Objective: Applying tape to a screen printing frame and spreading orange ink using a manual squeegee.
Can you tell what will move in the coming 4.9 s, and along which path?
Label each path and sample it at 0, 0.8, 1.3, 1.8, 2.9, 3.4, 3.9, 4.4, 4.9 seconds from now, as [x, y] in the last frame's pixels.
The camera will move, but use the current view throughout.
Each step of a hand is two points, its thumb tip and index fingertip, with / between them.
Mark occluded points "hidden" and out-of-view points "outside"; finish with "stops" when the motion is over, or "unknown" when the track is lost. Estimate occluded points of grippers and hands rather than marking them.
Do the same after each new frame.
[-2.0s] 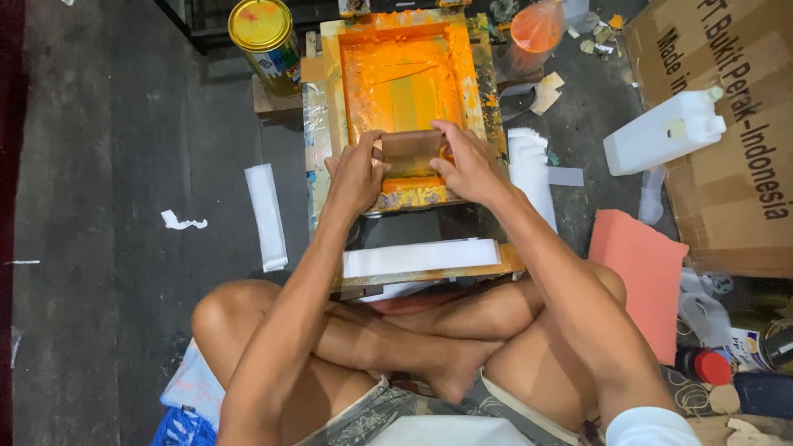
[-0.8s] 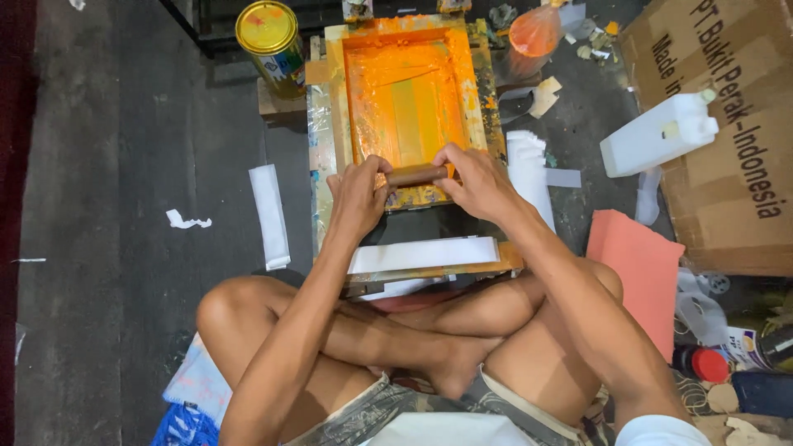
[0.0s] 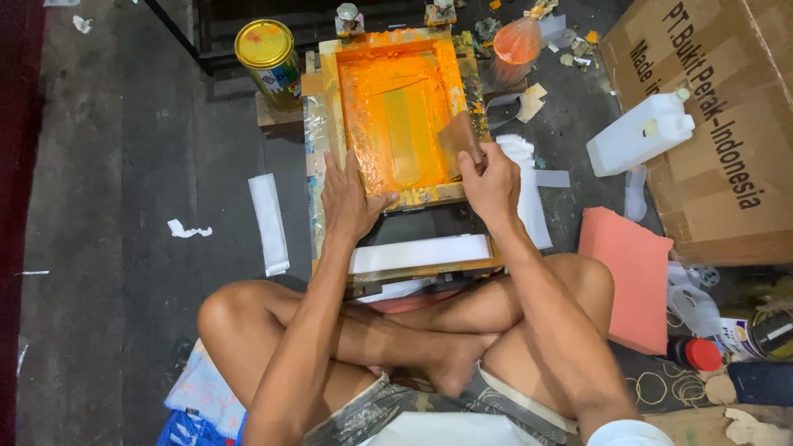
wooden screen frame with orange ink: [399, 119] [400, 104] [400, 80] [401, 87] [400, 120] stops
translucent plastic strip: hidden [411, 199] [405, 172] [385, 196] [266, 176] [252, 194] [273, 214] [275, 213] [273, 221]
left hand: [399, 194]/[350, 151] [351, 194]/[320, 148] [333, 137]/[287, 97] [346, 156]/[292, 108] [242, 168]/[262, 173] [245, 213]/[251, 212] [255, 230]/[260, 242] [264, 231]/[267, 245] [366, 223]/[375, 217]
right hand: [460, 156]/[473, 156] [426, 229]/[422, 228] [419, 226]/[415, 208] [427, 228]/[422, 224] [278, 214]/[267, 205] [272, 223]/[273, 212] [294, 236]/[292, 235] [298, 246]/[295, 243] [399, 214]/[384, 206]

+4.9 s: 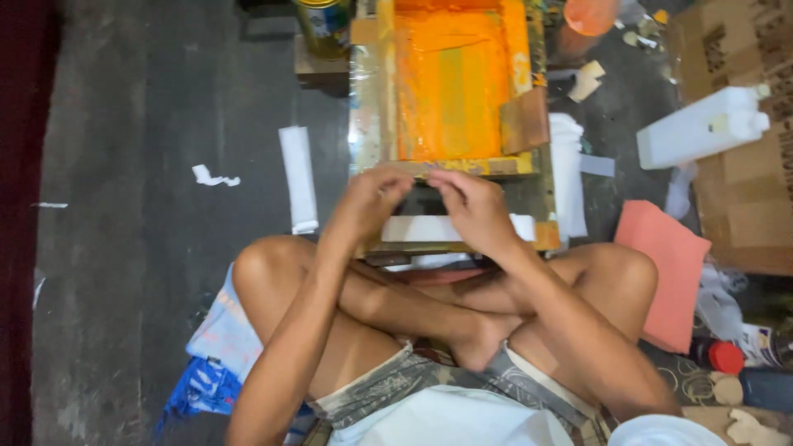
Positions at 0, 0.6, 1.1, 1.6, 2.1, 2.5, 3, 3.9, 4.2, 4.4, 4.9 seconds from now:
translucent plastic strip: hidden [464, 224] [475, 210] [475, 204] [474, 201] [473, 186] [455, 183] [502, 197] [472, 196] stops
left hand: [405, 190]/[415, 185] [439, 224]/[441, 215] [460, 216]/[462, 196] [422, 215]/[422, 210] [403, 200]/[410, 198] [442, 184]/[453, 181] [429, 184]/[441, 179] [422, 195]/[433, 191] [394, 192]/[403, 189] [395, 194]/[405, 189] [405, 205]/[396, 168]
right hand: [444, 185]/[429, 174] [487, 229]/[487, 207] [512, 218]/[508, 207] [548, 200]/[540, 190] [550, 196]/[543, 187] [505, 211]/[487, 171] [499, 205]/[459, 191] [497, 191]/[482, 233] [520, 190]/[512, 223] [517, 196]/[514, 209] [527, 197]/[540, 168]

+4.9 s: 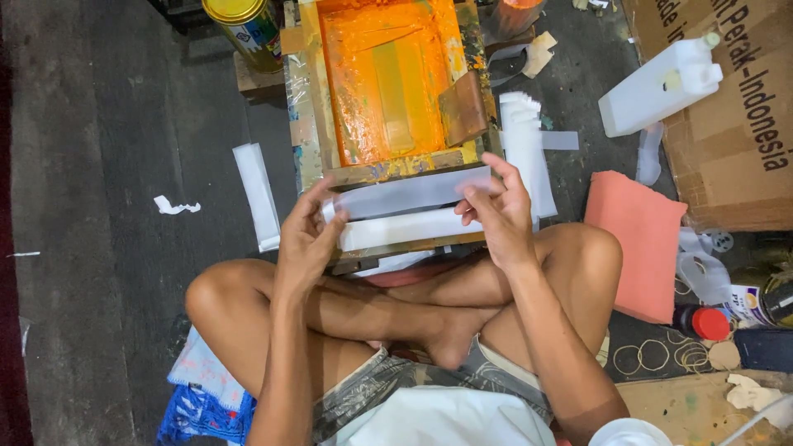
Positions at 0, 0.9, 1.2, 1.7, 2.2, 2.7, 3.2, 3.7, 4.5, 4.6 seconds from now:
translucent plastic strip: [409, 193] [408, 206] [408, 201] [457, 211] [415, 200] [452, 171] [438, 197] [450, 237] [415, 224] [423, 223]
left hand: [345, 216]/[331, 179] [361, 224]/[360, 215] [338, 206]/[348, 199] [401, 208]/[412, 200] [345, 213]/[355, 204] [399, 230]/[406, 222] [411, 240]/[418, 244] [357, 184]/[339, 160] [372, 167]/[373, 157] [360, 164]/[360, 146]
right hand: [470, 190]/[483, 158] [486, 188]/[477, 175] [488, 185]/[480, 173] [402, 218]/[388, 204] [490, 176]/[468, 163] [467, 166]/[459, 167] [447, 186]/[449, 169] [443, 204]/[440, 189] [427, 231]/[421, 229] [431, 230]/[423, 221]

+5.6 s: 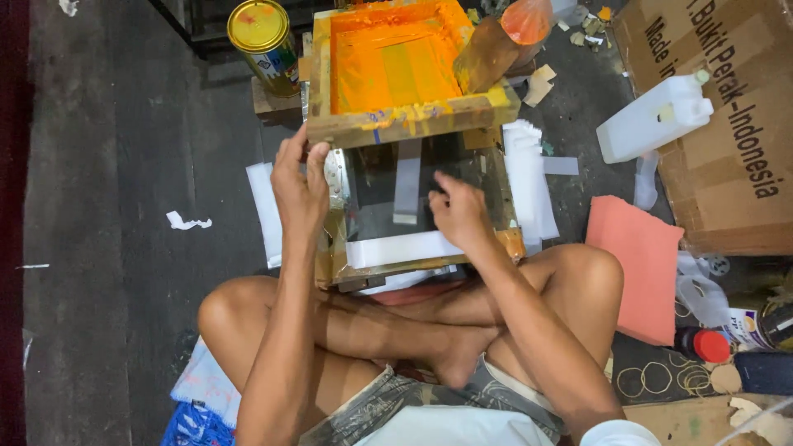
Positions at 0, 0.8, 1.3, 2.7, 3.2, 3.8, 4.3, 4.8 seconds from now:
wooden squeegee: [486, 56] [486, 56] [486, 56] [486, 56] [472, 115] [403, 63] [402, 120] [404, 154]
wooden screen frame with orange ink: [404, 69] [398, 52] [398, 50] [399, 99] stops
translucent plastic strip: [408, 181] [403, 154] [406, 152] hidden hidden hidden hidden hidden
left hand: [323, 142]/[311, 119] [312, 112]/[301, 89] [315, 114]/[302, 90] [351, 205]/[338, 183] [360, 145]/[332, 133] [362, 120]/[344, 100] [363, 137]/[360, 116] [381, 174]/[385, 165]
right hand: [431, 197]/[432, 178] [415, 202]/[412, 203] [414, 198]/[410, 194] [419, 220]/[414, 219] [468, 143]/[488, 148] [416, 95]/[406, 78] [417, 143]/[410, 138] [423, 169]/[412, 153]

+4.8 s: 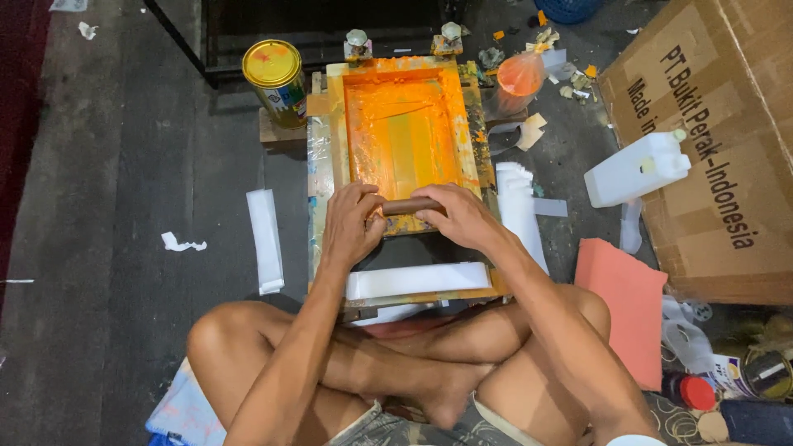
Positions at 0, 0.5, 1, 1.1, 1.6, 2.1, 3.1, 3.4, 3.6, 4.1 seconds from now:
wooden squeegee: [411, 206] [410, 178] [404, 138] [404, 142] [409, 183] [411, 198] [407, 179] [405, 177] [406, 161] [404, 145]
left hand: [381, 216]/[385, 207] [387, 192]/[391, 179] [377, 148]/[384, 137] [377, 151]/[384, 140] [383, 187]/[388, 183] [391, 209]/[385, 199] [385, 200]/[378, 179] [385, 198]/[376, 180] [385, 186]/[378, 168] [375, 150]/[379, 142]
right hand: [422, 214]/[413, 199] [426, 187]/[424, 171] [424, 147]/[417, 137] [426, 151]/[417, 140] [433, 188]/[422, 178] [431, 205]/[426, 182] [423, 192]/[432, 156] [422, 192]/[431, 156] [422, 177]/[430, 141] [423, 151]/[421, 143]

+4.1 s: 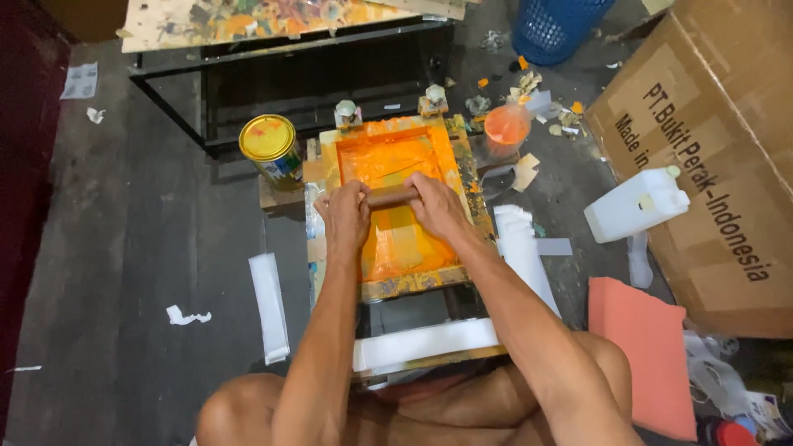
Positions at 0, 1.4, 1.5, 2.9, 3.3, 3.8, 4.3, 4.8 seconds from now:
wooden squeegee: [392, 197] [400, 246] [400, 241] [400, 241] [405, 256] [399, 244] [392, 196] [395, 219]
left hand: [364, 200]/[368, 192] [382, 262]/[373, 246] [383, 260]/[372, 241] [374, 249]/[377, 240] [383, 270]/[380, 258] [379, 267]/[371, 245] [372, 214]/[367, 202] [371, 225]/[371, 218]
right hand: [413, 199]/[410, 192] [418, 260]/[425, 219] [420, 255]/[426, 213] [419, 239]/[422, 236] [426, 263]/[432, 246] [423, 260]/[423, 225] [416, 203]/[418, 183] [420, 222]/[417, 207]

